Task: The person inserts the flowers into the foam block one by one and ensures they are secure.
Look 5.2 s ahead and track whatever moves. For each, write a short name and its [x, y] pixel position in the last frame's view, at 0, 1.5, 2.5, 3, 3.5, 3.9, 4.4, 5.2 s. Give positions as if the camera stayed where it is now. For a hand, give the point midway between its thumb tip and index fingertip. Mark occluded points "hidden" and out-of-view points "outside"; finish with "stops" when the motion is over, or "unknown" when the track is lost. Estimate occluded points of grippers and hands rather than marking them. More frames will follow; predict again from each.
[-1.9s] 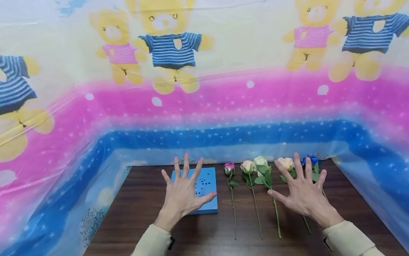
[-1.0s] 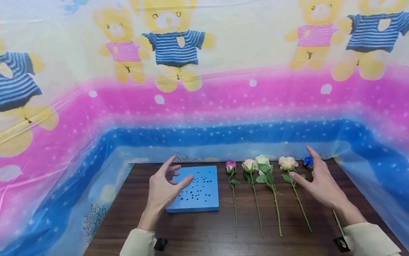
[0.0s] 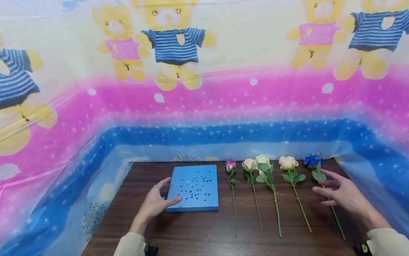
blue rose: [321, 182] [321, 182] [321, 182] [323, 182] [325, 183] [323, 174] [322, 162] [311, 142]

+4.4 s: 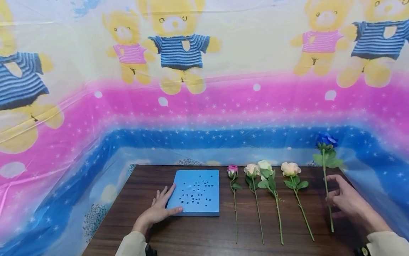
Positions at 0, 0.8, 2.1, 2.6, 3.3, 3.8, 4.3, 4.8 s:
blue rose: [325, 168] [314, 148] [282, 142] [264, 141] [240, 139] [228, 138] [215, 137] [206, 136]
right hand: [316, 185] [301, 167] [271, 158] [255, 156] [232, 154] [222, 154] [209, 153] [201, 152]

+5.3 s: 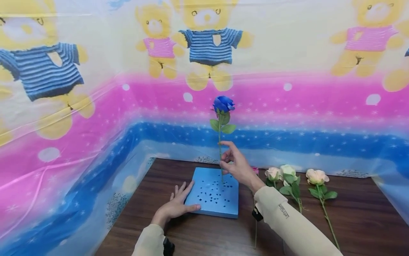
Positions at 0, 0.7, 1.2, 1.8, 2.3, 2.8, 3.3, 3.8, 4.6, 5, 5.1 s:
blue rose: [220, 135] [209, 137] [203, 138] [201, 139] [199, 142] stops
right hand: [214, 151] [203, 152] [198, 152] [196, 152] [195, 155] [194, 160] [197, 156] [206, 155] [256, 171] [288, 179] [295, 181]

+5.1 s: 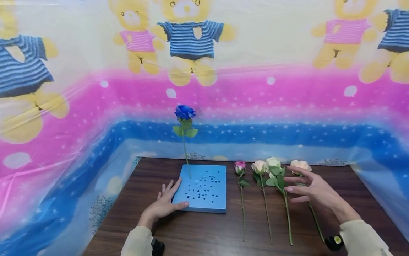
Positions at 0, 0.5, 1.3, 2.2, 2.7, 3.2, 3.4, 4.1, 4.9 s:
large peach rose: [305, 192] [305, 192] [305, 192] [306, 192] [308, 188] [308, 180] [308, 174] [301, 155] [285, 140]
right hand: [280, 174] [303, 185] [297, 195] [298, 197] [300, 194] [300, 186] [299, 179] [291, 164] [274, 150]

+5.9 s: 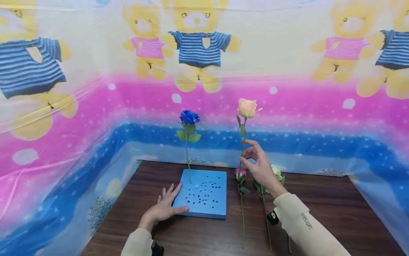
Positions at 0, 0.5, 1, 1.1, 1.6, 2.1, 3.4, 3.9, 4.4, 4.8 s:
large peach rose: [244, 138] [227, 139] [215, 142] [214, 142] [205, 146] [202, 149] stops
right hand: [235, 148] [220, 148] [209, 151] [207, 151] [200, 154] [197, 156] [211, 158] [238, 161] [274, 169] [282, 182]

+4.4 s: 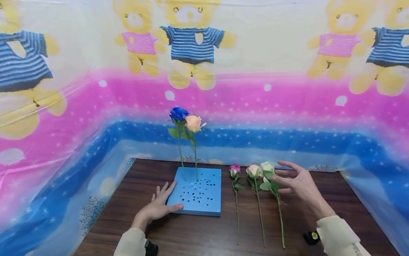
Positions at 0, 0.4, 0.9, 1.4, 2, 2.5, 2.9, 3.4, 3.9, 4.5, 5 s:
white rose with thick stem: [278, 197] [278, 197] [278, 197] [278, 197] [279, 198] [280, 195] [281, 192] [281, 180] [278, 166] [270, 155] [255, 153]
right hand: [267, 166] [276, 179] [273, 193] [270, 196] [269, 195] [271, 192] [271, 189] [271, 178] [269, 165] [260, 157] [246, 153]

